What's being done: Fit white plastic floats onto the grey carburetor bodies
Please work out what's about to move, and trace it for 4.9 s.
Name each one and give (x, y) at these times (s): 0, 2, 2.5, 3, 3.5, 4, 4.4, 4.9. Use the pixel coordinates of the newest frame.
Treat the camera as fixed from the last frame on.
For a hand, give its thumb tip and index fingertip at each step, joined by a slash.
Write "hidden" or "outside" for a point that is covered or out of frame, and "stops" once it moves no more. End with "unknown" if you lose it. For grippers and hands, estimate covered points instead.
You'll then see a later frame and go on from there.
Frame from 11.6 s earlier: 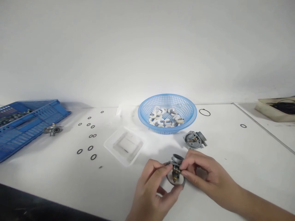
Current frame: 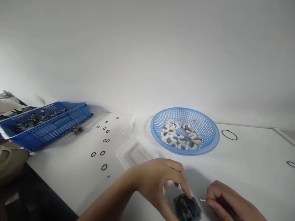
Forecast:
grey carburetor body: (187, 208) (199, 208) (205, 209) (210, 211) (215, 209) (211, 204) (206, 196) (200, 191)
left hand: outside/(192, 199) outside/(203, 211) outside/(200, 206) outside/(197, 204) outside outside/(210, 186) outside/(201, 192) outside/(193, 187)

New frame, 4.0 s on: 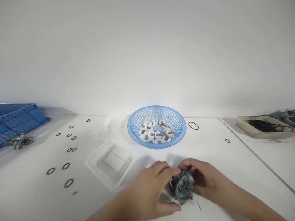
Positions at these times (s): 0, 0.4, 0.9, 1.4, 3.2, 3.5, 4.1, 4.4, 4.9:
grey carburetor body: (182, 187) (178, 182) (173, 178) (175, 174) (175, 174) (175, 174) (178, 182) (176, 184) (172, 186)
white plastic float: hidden hidden hidden hidden hidden hidden (192, 171) (187, 171) (185, 179)
thin metal hinge pin: (199, 206) (199, 206) (199, 206) (199, 206) hidden (165, 186) (175, 188) hidden hidden
left hand: (179, 215)/(180, 172) (179, 207)/(174, 179) (181, 203)/(167, 177) outside (169, 201)/(177, 194) (171, 207)/(180, 197) (171, 180)/(171, 179) (173, 195)/(177, 195) (164, 179)/(166, 183)
right hand: (192, 188)/(180, 174) (187, 175)/(182, 167) outside outside (159, 129)/(162, 126) (158, 126)/(162, 125) (188, 162)/(184, 160) (184, 166)/(183, 165) (181, 173)/(180, 173)

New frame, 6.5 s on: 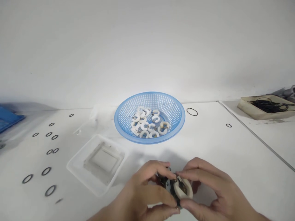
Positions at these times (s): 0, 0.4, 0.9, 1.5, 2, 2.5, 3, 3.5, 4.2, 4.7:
grey carburetor body: (171, 188) (171, 186) (171, 188) (171, 197) (166, 196) (168, 198) (171, 197) (183, 212) (166, 196) (166, 185)
white plastic float: (183, 189) (182, 189) (181, 186) (179, 188) (174, 191) (174, 192) (176, 195) (185, 212) (173, 196) (168, 189)
thin metal hinge pin: hidden hidden hidden hidden hidden hidden hidden (197, 190) (181, 181) (174, 179)
left hand: (176, 213)/(174, 210) (178, 215)/(175, 210) (176, 213)/(176, 209) (169, 186)/(172, 185) (167, 187)/(171, 189) (167, 188)/(173, 189) (167, 186)/(172, 188) (192, 185)/(194, 194) (176, 219)/(179, 185) (177, 217)/(168, 177)
right hand: (179, 202)/(175, 180) (183, 194)/(175, 180) (184, 188)/(177, 168) (179, 193)/(178, 186) (174, 204)/(184, 195) (169, 213)/(182, 189) (185, 180)/(189, 174) (193, 185)/(194, 191) (179, 173)/(183, 178) (176, 176)/(180, 186)

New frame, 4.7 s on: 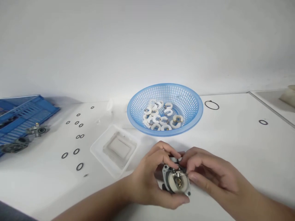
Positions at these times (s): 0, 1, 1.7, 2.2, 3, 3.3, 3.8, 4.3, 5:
grey carburetor body: (176, 179) (175, 183) (177, 187) (177, 187) (177, 188) (178, 188) (179, 189) stops
white plastic float: (178, 182) (176, 185) (179, 189) (179, 191) (179, 193) (180, 192) (180, 193) stops
thin metal hinge pin: (185, 174) (183, 175) (185, 178) (184, 179) (184, 180) (185, 181) (187, 181) (188, 184) (188, 185)
left hand: (186, 211)/(179, 171) (186, 211)/(178, 173) (191, 210)/(184, 177) (194, 218)/(184, 181) (196, 220)/(181, 187) (194, 220)/(182, 188) outside/(181, 188) outside/(183, 184) outside/(186, 187)
right hand: (187, 171)/(191, 182) (188, 176)/(193, 184) (190, 181)/(193, 184) (187, 176)/(190, 186) (186, 176)/(192, 189) (188, 178)/(191, 191) (188, 177)/(195, 194) (190, 182)/(196, 192) (191, 184)/(193, 190)

